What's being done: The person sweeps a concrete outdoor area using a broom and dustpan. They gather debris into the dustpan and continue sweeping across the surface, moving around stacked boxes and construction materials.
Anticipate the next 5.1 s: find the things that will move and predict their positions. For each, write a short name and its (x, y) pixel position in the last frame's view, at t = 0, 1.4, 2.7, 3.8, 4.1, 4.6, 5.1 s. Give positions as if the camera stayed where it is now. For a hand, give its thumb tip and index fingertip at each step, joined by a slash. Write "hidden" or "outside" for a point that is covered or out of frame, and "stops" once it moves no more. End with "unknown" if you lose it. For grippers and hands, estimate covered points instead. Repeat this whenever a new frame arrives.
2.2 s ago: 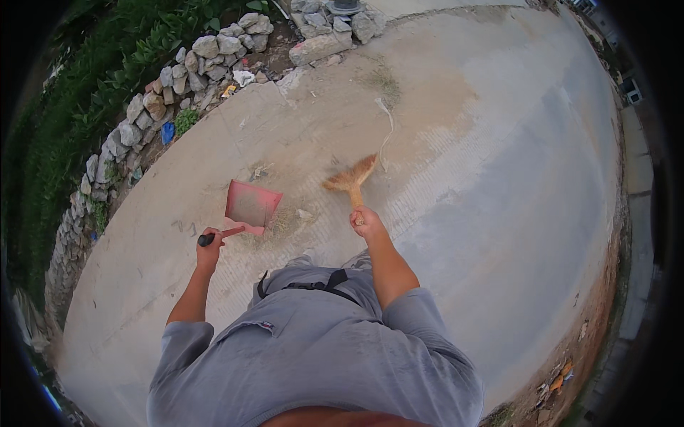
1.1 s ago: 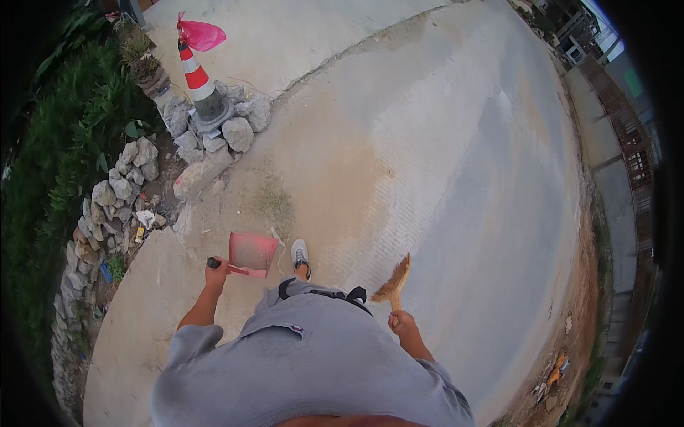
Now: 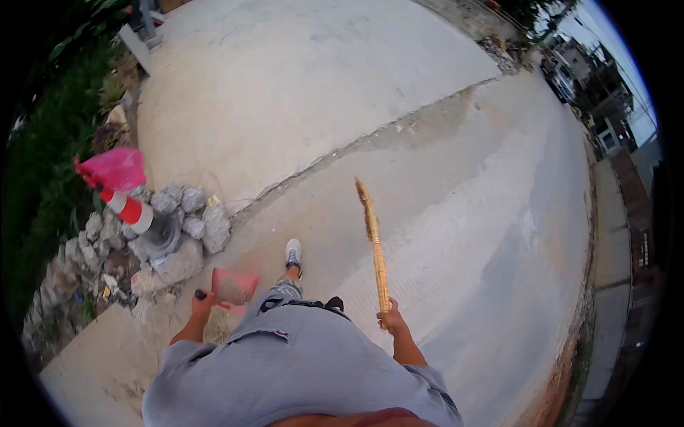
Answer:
straw broom: (375, 240) (376, 66) (423, 39) (418, 40) (427, 28) (426, 8) (424, 10)
red long-handled dustpan: (232, 289) (298, 86) (361, 22) outside outside outside outside
left hand: (210, 293)/(210, 295) (271, 76)/(270, 79) (346, 11)/(344, 12) outside outside outside outside
right hand: (376, 317)/(383, 305) (382, 85)/(383, 83) (422, 45)/(423, 45) (430, 44)/(428, 43) (431, 29)/(431, 28) (429, 12)/(429, 13) (417, 7)/(417, 7)

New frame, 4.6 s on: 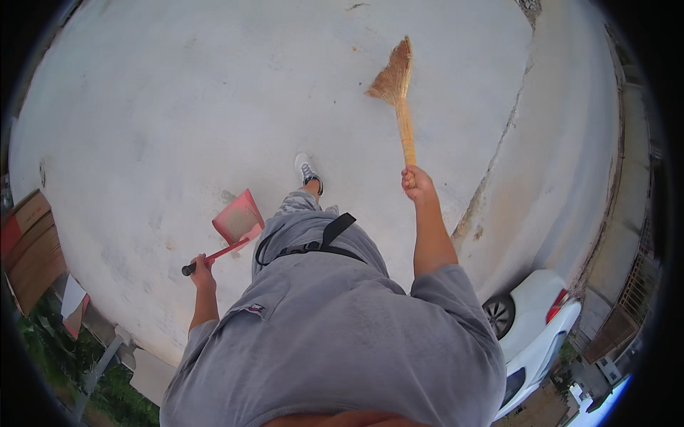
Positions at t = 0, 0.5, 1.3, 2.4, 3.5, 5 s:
straw broom: (399, 93) (388, 116) (501, 132) outside outside outside
red long-handled dustpan: (238, 221) (233, 126) (335, 100) (371, 2) (444, 141) (411, 83)
left hand: (200, 255)/(202, 255) (182, 178)/(184, 180) (275, 95)/(274, 101) (352, 23)/(351, 26) (471, 178)/(469, 179) (417, 121)/(410, 132)
right hand: (408, 165)/(408, 167) (357, 112)/(361, 113) (491, 151)/(493, 152) (474, 6)/(474, 6) outside outside

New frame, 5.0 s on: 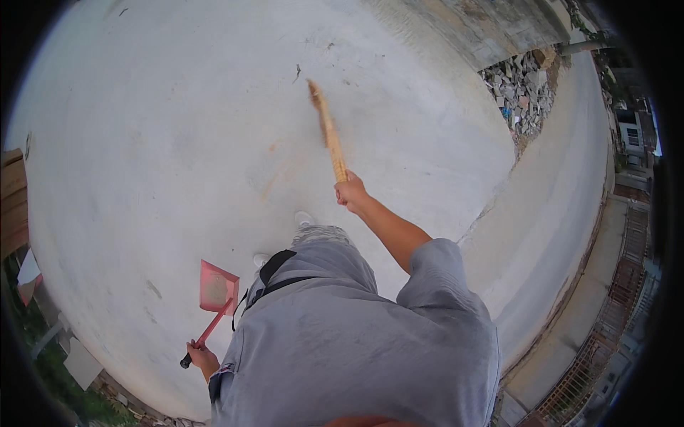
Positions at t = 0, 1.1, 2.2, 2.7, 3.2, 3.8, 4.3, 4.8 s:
straw broom: (327, 124) (188, 190) (282, 78) (262, 68) (88, 182) (105, 113) (202, 18) (97, 71)
red long-handled dustpan: (218, 290) (225, 318) (134, 246) (101, 219) (131, 271) (117, 281) (77, 215) (98, 144)
left hand: (183, 334)/(188, 332) (219, 366)/(223, 368) (97, 307)/(101, 307) (77, 280)/(80, 281) (102, 301)/(105, 303) (83, 316)/(89, 316) (46, 252)/(49, 253) (66, 159)/(66, 161)
right hand: (335, 175)/(339, 160) (243, 207)/(242, 201) (318, 102)/(319, 105) (272, 128)/(276, 128) (112, 175)/(113, 174) (125, 106)/(128, 108) (192, 48)/(193, 45) (99, 71)/(112, 63)

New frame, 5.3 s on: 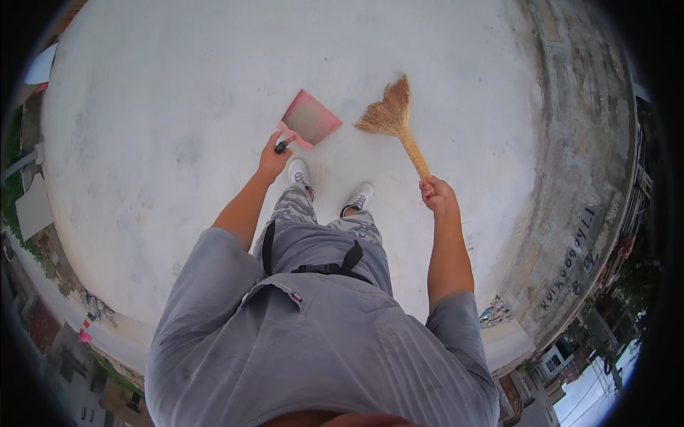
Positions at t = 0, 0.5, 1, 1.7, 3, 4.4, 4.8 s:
straw broom: (398, 123) (449, 207) (431, 201) (431, 171) (416, 188) stops
black smartphone: hidden hidden hidden hidden (360, 186) (332, 179) (304, 181)
left hand: (287, 151)/(282, 138) (280, 258)/(284, 258) (294, 254)/(299, 250) (305, 267)/(306, 253) (373, 212)/(384, 177) (285, 191)/(360, 150) (283, 174)/(324, 165)
right hand: (426, 176)/(424, 176) (439, 223)/(440, 221) (436, 226)/(434, 226) (420, 215)/(420, 216) (431, 230)/(431, 231) stops

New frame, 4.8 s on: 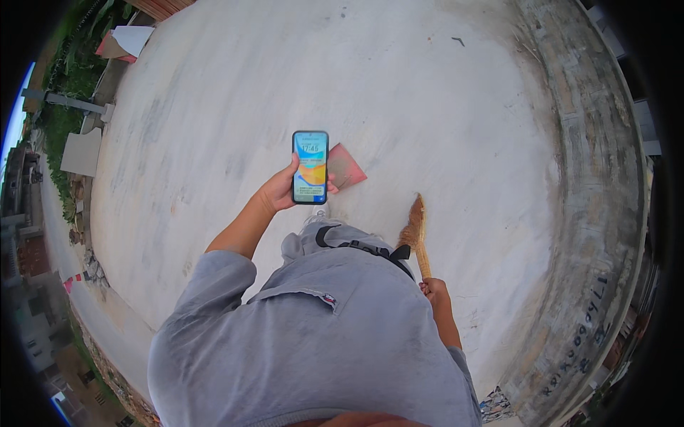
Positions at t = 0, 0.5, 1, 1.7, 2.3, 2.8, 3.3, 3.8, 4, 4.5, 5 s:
straw broom: (418, 237) (417, 235) (419, 237) (423, 242) (423, 239) (423, 238) (422, 242) (406, 200) (393, 167) (462, 238) (467, 293)
red long-handled dustpan: (343, 169) (343, 169) (343, 169) (343, 169) (343, 169) (343, 169) (343, 169) (343, 169) (344, 168) (353, 171) (351, 187)
black smartphone: (310, 167) (279, 260) (279, 259) (284, 246) (289, 236) hidden hidden hidden hidden hidden hidden
left hand: (296, 153)/(327, 163) (291, 247)/(287, 249) (294, 248)/(297, 249) (258, 279)/(264, 269) (300, 248)/(304, 226) (276, 256)/(279, 250) (271, 243)/(272, 239) (296, 189)/(290, 167) (309, 178)/(308, 169) (324, 168)/(321, 167) (298, 160)/(297, 161)
right hand: (423, 279)/(422, 281) (424, 278)/(422, 279) (425, 270)/(424, 272) (413, 277)/(414, 279) (420, 276)/(420, 278) (417, 277)/(417, 279) (413, 282)/(414, 286) (403, 249)/(407, 245) (397, 214)/(402, 209) (458, 273)/(454, 273) (426, 315)/(427, 315)

